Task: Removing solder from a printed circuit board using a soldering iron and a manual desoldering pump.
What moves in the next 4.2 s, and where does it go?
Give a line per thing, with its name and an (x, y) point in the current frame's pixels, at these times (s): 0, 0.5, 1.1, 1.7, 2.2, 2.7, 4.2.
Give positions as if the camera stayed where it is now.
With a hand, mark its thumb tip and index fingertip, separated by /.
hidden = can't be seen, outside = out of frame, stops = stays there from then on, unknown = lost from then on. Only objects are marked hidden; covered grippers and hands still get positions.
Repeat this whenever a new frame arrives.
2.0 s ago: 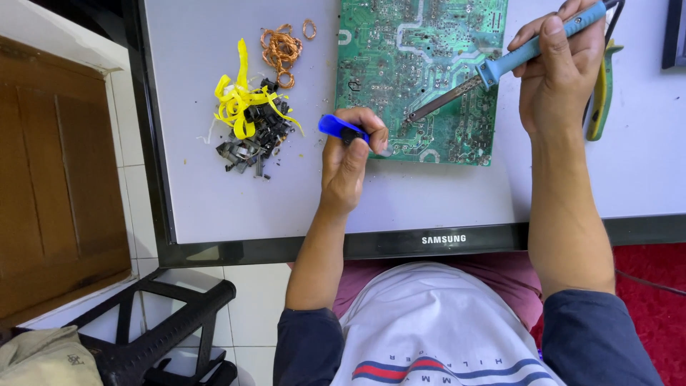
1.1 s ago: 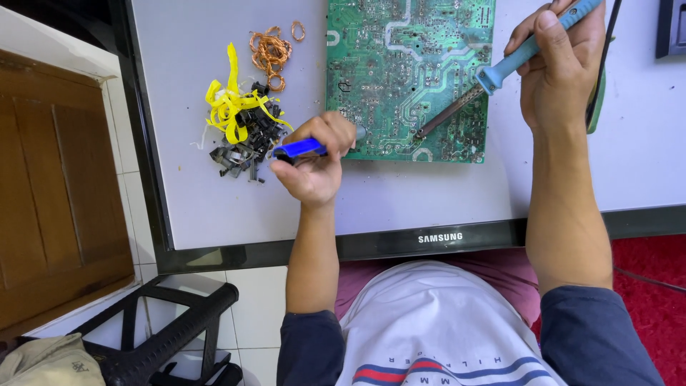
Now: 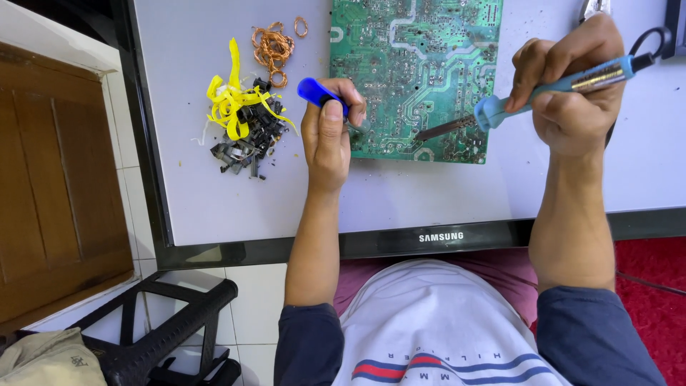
light blue soldering iron: (509, 106) (507, 82) (518, 72) (504, 72) (505, 70) (519, 70) (507, 66)
blue desoldering pump: (331, 104) (331, 104) (328, 106) (326, 106) (353, 111) (373, 112) (347, 114)
left hand: (336, 105)/(358, 101) (338, 107)/(358, 102) (333, 107)/(355, 103) (326, 104)/(344, 97) (377, 114)/(366, 90) (398, 118)/(390, 100) (372, 111)/(368, 103)
right hand: (538, 98)/(558, 72) (532, 38)/(556, 27) (542, 29)/(579, 18) (513, 32)/(549, 17) (526, 22)/outside (550, 21)/outside (522, 23)/(544, 20)

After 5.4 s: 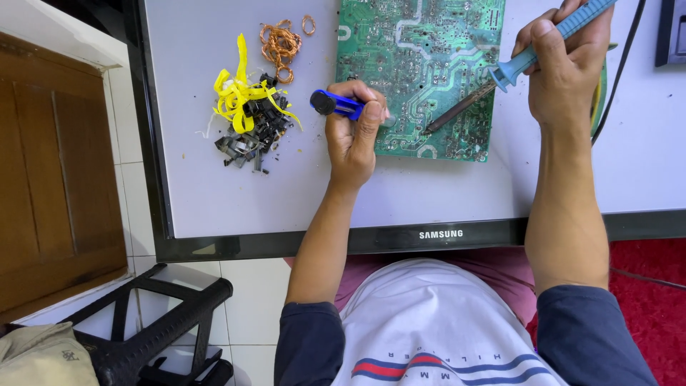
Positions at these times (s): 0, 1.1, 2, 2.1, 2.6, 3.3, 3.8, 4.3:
right hand: (541, 19)/(560, 17) (527, 25)/(546, 20) (541, 17)/(558, 14) (536, 18)/(552, 18) (537, 17)/(552, 17) (527, 25)/(543, 22) (538, 20)/(552, 20) (531, 18)/(548, 18)

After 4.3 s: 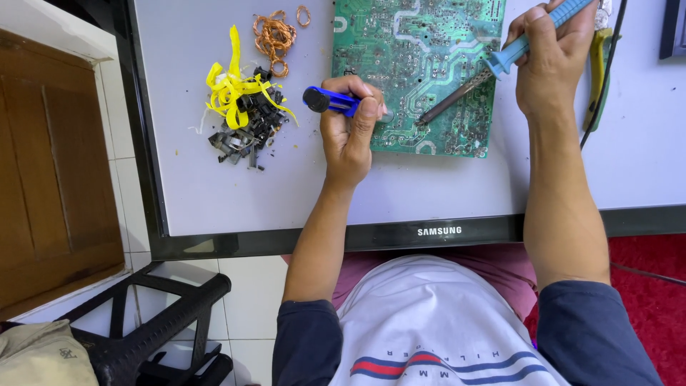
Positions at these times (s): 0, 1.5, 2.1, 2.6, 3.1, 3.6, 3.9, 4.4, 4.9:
light blue soldering iron: (509, 55) (511, 55) (513, 54) (511, 54) (505, 56) (507, 59) (506, 61) (505, 81) (506, 73)
right hand: (534, 9)/(551, 9) (537, 13)/(555, 9) (540, 11)/(557, 8) (537, 16)/(556, 9) (527, 18)/(546, 12) (526, 16)/(547, 14) (527, 19)/(549, 12) (523, 41)/(559, 28) (525, 27)/(559, 18)

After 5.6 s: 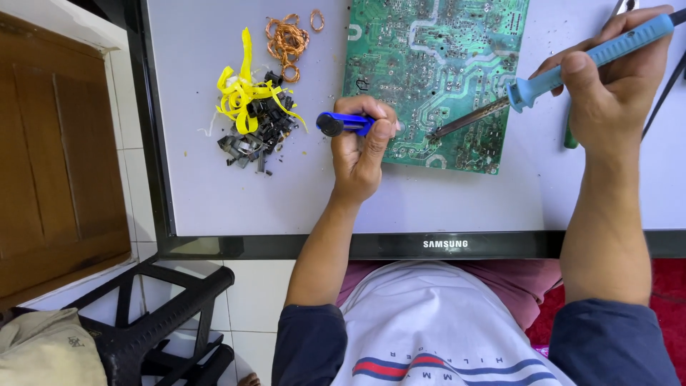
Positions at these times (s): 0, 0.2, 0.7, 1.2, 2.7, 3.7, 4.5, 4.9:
light blue soldering iron: (539, 85) (550, 88) (548, 104) (543, 99) (543, 106) (514, 102) (547, 101) (542, 106)
right hand: (571, 54)/(607, 41) (582, 58)/(623, 49) (582, 78)/(620, 69) (577, 76)/(608, 68) (572, 81)/(616, 73) (500, 92)/(531, 76) (568, 83)/(603, 69) (563, 102)/(598, 76)

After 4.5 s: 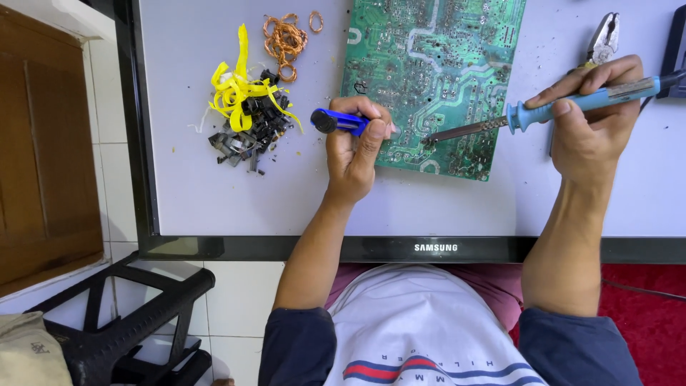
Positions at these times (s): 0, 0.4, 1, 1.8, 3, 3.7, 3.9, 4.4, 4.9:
light blue soldering iron: (537, 113) (532, 118) (524, 107) (525, 103) (553, 91) (554, 90) (556, 90) stops
blue desoldering pump: (350, 123) (349, 123) (352, 124) (351, 124) (361, 133) (378, 104) (363, 102) (369, 127) (366, 125)
left hand: (377, 124)/(373, 115) (376, 123)/(372, 115) (379, 125)/(375, 115) (378, 123)/(374, 115) (321, 149)/(375, 154) (386, 107)/(407, 108) (359, 96)/(381, 101) (374, 126)/(395, 128) (369, 124)/(390, 126)
right hand: (558, 97)/(589, 86) (552, 114)/(584, 92) (547, 81)/(568, 77) (553, 72)/(568, 71) (588, 63)/(607, 68) (588, 63)/(605, 65) (588, 62)/(605, 68) stops

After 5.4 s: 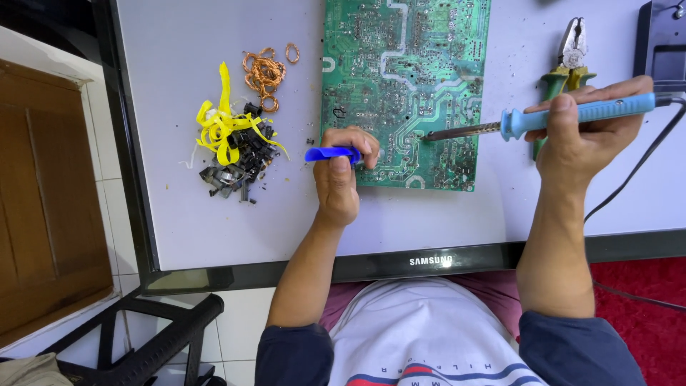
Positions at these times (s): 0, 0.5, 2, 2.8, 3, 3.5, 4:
light blue soldering iron: (534, 121) (528, 126) (546, 114) (532, 105) (525, 100) (531, 105) (520, 103)
blue desoldering pump: (342, 155) (342, 155) (383, 96) (359, 102) stops
left hand: (343, 156)/(365, 154) (344, 157)/(366, 153) (406, 99)/(399, 78) (384, 103)/(372, 87) (381, 102)/(374, 88) stops
right hand: (562, 93)/(591, 98) (558, 99)/(588, 107) (583, 84)/(595, 96) (565, 73)/(576, 83) (559, 72)/(573, 85) (565, 72)/(579, 83) (553, 73)/(565, 83)

